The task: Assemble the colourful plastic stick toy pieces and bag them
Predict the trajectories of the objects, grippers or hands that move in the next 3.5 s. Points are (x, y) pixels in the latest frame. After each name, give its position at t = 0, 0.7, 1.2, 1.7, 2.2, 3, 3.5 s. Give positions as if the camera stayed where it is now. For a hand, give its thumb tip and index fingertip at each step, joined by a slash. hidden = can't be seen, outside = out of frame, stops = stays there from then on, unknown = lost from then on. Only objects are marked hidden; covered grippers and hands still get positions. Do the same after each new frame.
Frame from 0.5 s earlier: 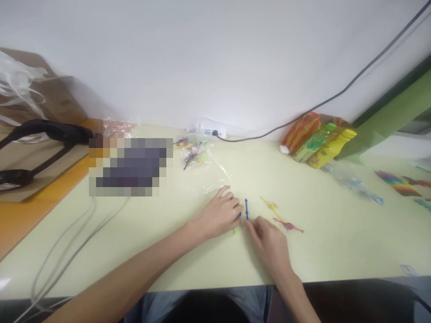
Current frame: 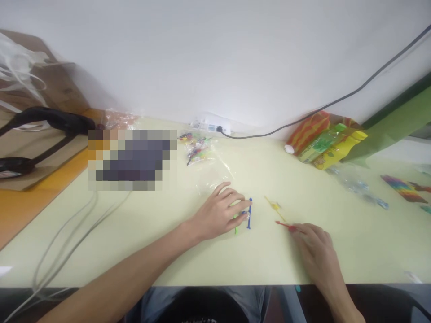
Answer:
red plastic stick: (290, 226) (277, 217) (277, 216) (274, 204) (270, 213) (267, 220) (267, 220)
red suction cup base: (292, 229) (276, 225) (277, 223) (273, 210) hidden hidden hidden
yellow plastic stick: (275, 209) (275, 209) (275, 209) (275, 209) (275, 209) (290, 201) (284, 210)
yellow suction cup base: (277, 205) (277, 205) (277, 205) (277, 205) (277, 205) (290, 204) (282, 214)
left hand: (246, 215)/(251, 207) (276, 231)/(276, 223) (278, 228)/(277, 225) (273, 221)/(277, 218) (263, 215)/(260, 215) (275, 215)/(278, 201) (289, 221)/(276, 216)
right hand: (297, 236)/(293, 229) (276, 230)/(275, 230) (279, 230)/(275, 236) (281, 212)/(278, 221) (269, 222)/(275, 235) (290, 214)/(288, 223) (286, 228)/(284, 235)

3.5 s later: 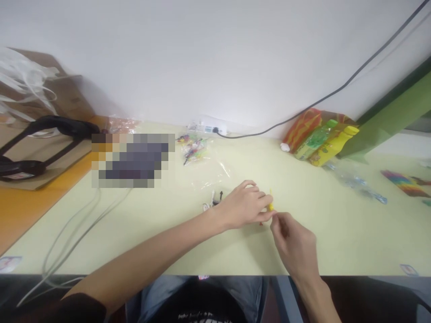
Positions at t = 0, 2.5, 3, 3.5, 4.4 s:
yellow suction cup base: (271, 207) (262, 208) stops
white plastic stick: (213, 199) (213, 199) (213, 199) (213, 199) (207, 206)
left hand: (277, 213)/(265, 209) (200, 193)/(205, 193) (198, 192)/(205, 192) (197, 193)/(201, 193) (203, 206)/(207, 203)

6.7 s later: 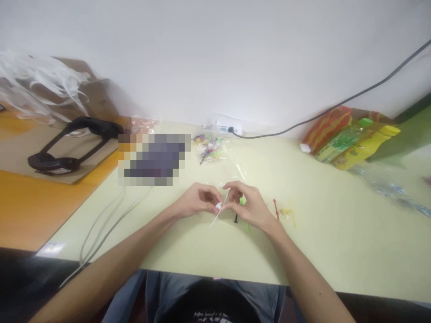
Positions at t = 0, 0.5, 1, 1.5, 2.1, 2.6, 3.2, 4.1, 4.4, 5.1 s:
black plastic stick: (236, 214) (236, 214) (236, 214) (236, 214) (236, 214) (235, 212) (235, 207) (229, 190) (229, 191) (224, 196)
black suction cup base: (232, 204) (232, 204) (232, 204) (233, 201) (226, 198) (222, 192) (218, 188) (218, 186) (221, 191) (223, 196)
left hand: (221, 215)/(219, 205) (222, 209)/(219, 201) (224, 214)/(224, 209) (222, 212)/(222, 202) (224, 203)/(223, 201) (221, 198)/(221, 197) (218, 193)/(219, 187) (216, 190)/(219, 183) (220, 197)/(222, 189) (220, 200)/(224, 194)
right hand: (221, 206)/(222, 195) (228, 197)/(229, 188) (235, 206)/(235, 203) (234, 201)/(234, 206) (233, 195)/(237, 199) (239, 204)/(239, 209) (234, 203)/(236, 209) (227, 191)/(233, 189) (228, 190)/(229, 195) (223, 192)/(229, 197)

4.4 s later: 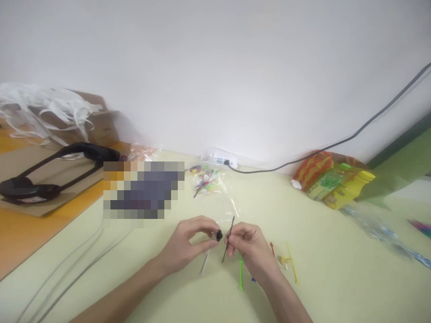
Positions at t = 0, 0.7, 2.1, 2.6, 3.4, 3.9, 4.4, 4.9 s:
black plastic stick: (228, 239) (223, 245) (219, 254) (218, 259) stops
black suction cup base: (219, 235) (221, 242) (216, 250) stops
green plastic stick: (241, 273) (241, 273) (241, 273) (241, 273) (241, 273) (243, 267) (237, 263) (239, 224)
green suction cup base: hidden hidden (242, 252) (241, 252) (229, 260) (222, 245) (224, 241) (230, 224)
left hand: (216, 242)/(220, 233) (217, 248)/(222, 240) (219, 257)/(223, 250) (221, 260)/(226, 246) (227, 265)/(228, 259) (220, 248)/(223, 242) (224, 248)/(226, 237) (230, 227)/(231, 218)
right hand: (226, 236)/(227, 241) (222, 239)/(227, 243) (240, 256)/(239, 254) (240, 256)/(236, 254) (235, 262)/(242, 261) (247, 261)/(251, 266) (243, 254)/(244, 264) (240, 224)/(242, 226)

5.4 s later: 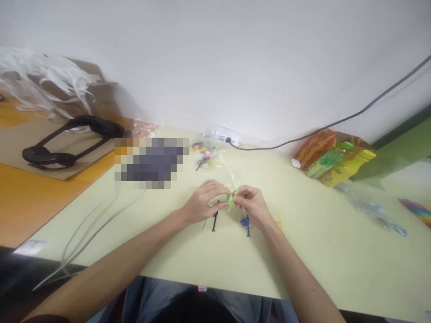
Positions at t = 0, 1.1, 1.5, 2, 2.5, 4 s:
blue suction cup base: (244, 222) (244, 222) (244, 222) (244, 222) (244, 222) (231, 210)
green plastic stick: (232, 200) (231, 200) (233, 202) (233, 203) (219, 222) (222, 221)
green suction cup base: (230, 198) (230, 197) (233, 200) (229, 206) (220, 213) (222, 214)
left hand: (229, 205)/(232, 197) (228, 203)/(232, 195) (233, 205)/(235, 199) (229, 211)/(229, 205) (224, 220)/(220, 212) (228, 207)/(230, 211)
right hand: (231, 197)/(235, 197) (231, 199)/(235, 198) (232, 200)/(238, 201) (245, 196)/(249, 200) (249, 219)/(250, 222) (248, 222)/(245, 221)

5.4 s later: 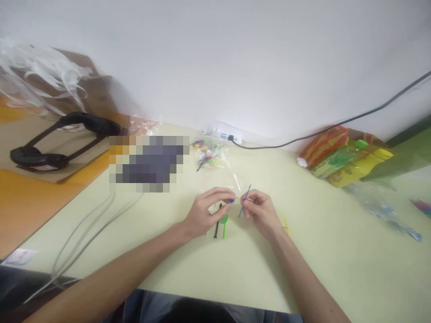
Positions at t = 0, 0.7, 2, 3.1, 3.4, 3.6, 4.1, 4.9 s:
blue plastic stick: (244, 201) (242, 202) (244, 221) (233, 226) stops
blue suction cup base: (231, 201) (236, 201) (241, 219) (231, 221) hidden hidden hidden (229, 224)
red plastic stick: (271, 236) (271, 236) (271, 236) (271, 236) (271, 236) (271, 236) (272, 232) (231, 200)
red suction cup base: (259, 223) (259, 223) (259, 223) (257, 222) (250, 233) (242, 247) (238, 230) (227, 204)
left hand: (230, 205)/(237, 200) (232, 207)/(237, 199) (242, 224)/(246, 219) (233, 228)/(237, 224) (241, 238)/(252, 228) (243, 239)/(247, 244) (237, 229)/(239, 232) (227, 206)/(227, 208)
right hand: (242, 202)/(245, 203) (241, 204)/(240, 203) (276, 193)/(279, 200) (258, 224)/(254, 223) (251, 238)/(250, 229) (244, 254)/(244, 232) (275, 230)/(276, 232) (235, 207)/(235, 196)

